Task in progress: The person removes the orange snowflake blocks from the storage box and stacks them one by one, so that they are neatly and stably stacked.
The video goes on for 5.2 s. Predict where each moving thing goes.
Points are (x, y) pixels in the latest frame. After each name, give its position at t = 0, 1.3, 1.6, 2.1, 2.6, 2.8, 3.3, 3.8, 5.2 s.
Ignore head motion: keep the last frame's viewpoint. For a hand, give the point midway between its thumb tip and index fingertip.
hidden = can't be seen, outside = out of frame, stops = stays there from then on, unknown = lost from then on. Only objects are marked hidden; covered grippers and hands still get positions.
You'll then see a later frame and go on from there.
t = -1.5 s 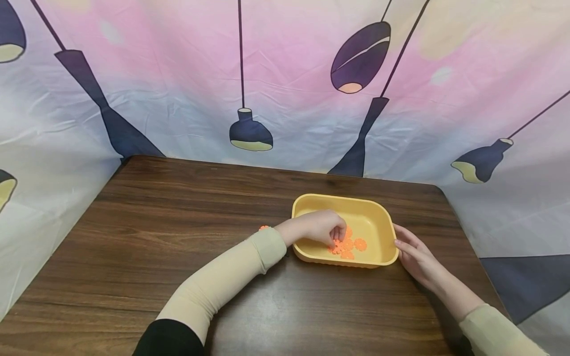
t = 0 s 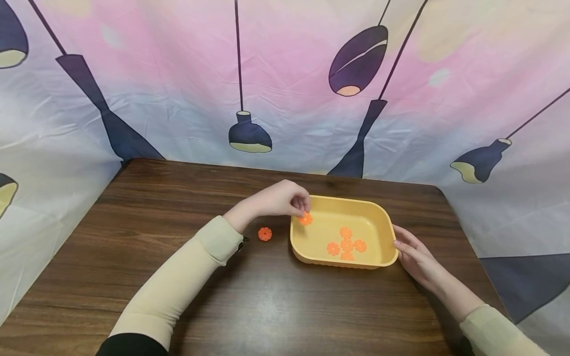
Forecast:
orange snowflake block: (305, 219) (267, 230) stops
left hand: (298, 215) (258, 225) (257, 226) (256, 226) (256, 226) (257, 222) (270, 210) (294, 207) (331, 235)

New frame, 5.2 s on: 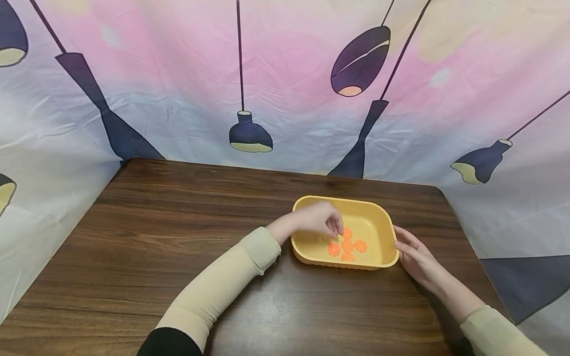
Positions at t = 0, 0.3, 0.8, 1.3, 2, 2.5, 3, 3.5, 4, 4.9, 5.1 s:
orange snowflake block: (334, 249) (334, 249) (334, 249) (335, 249) (334, 248) (334, 244) (322, 227) (298, 220) (279, 220) (266, 232) (265, 233)
left hand: (331, 236) (332, 241) (330, 247) (329, 252) (328, 249) (329, 239) (315, 223) (290, 216) (270, 216) (257, 226) (257, 226)

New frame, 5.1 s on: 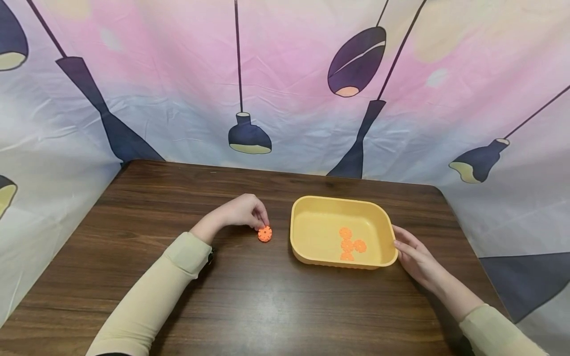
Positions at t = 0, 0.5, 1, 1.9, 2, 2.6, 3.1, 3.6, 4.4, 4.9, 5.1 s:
orange snowflake block: (347, 256) (347, 256) (347, 256) (347, 256) (347, 256) (347, 256) (347, 256) (347, 255) (345, 256) (336, 253) (331, 246)
left hand: (256, 227) (256, 227) (259, 223) (306, 217) (311, 220) (333, 235) (338, 248) (341, 257) (336, 255) (330, 246) (325, 240)

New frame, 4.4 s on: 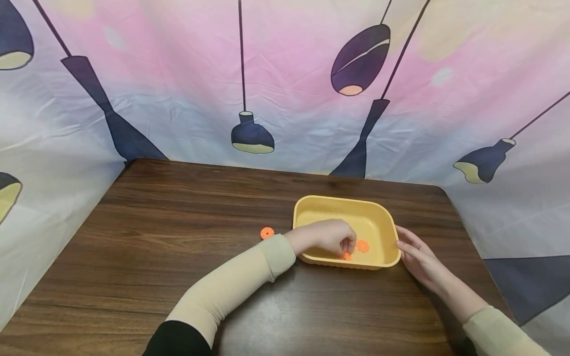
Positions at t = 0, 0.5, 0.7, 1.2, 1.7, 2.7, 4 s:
orange snowflake block: (347, 256) (338, 253) (334, 246) (319, 231) (300, 219) (268, 232) (267, 232)
left hand: (338, 255) (333, 246) (328, 240) (314, 226) (293, 214) (260, 226) (268, 219)

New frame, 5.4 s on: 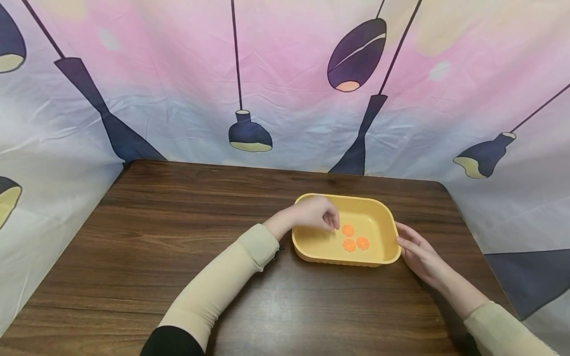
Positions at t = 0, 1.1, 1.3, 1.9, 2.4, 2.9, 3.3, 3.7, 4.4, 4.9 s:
orange snowflake block: (349, 245) (349, 245) (350, 245) (349, 246) (340, 243) (316, 225) (289, 219) (272, 226) (267, 230) (266, 232)
left hand: (328, 230) (341, 242) (342, 246) (341, 247) (335, 238) (310, 221) (282, 213) (264, 221) (259, 224) (257, 226)

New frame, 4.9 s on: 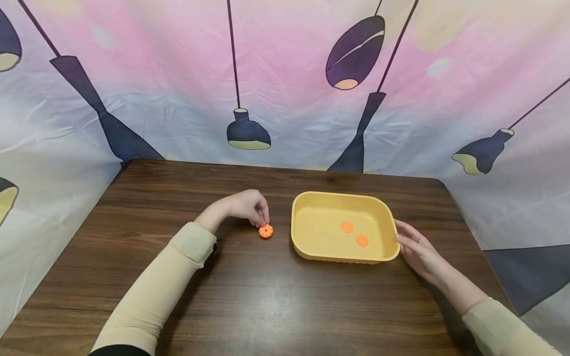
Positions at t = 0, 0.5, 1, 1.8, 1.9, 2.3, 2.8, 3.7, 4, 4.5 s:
left hand: (257, 225) (266, 215) (295, 206) (332, 213) (335, 215) (342, 221) (342, 225) (339, 230) (337, 228) (331, 226)

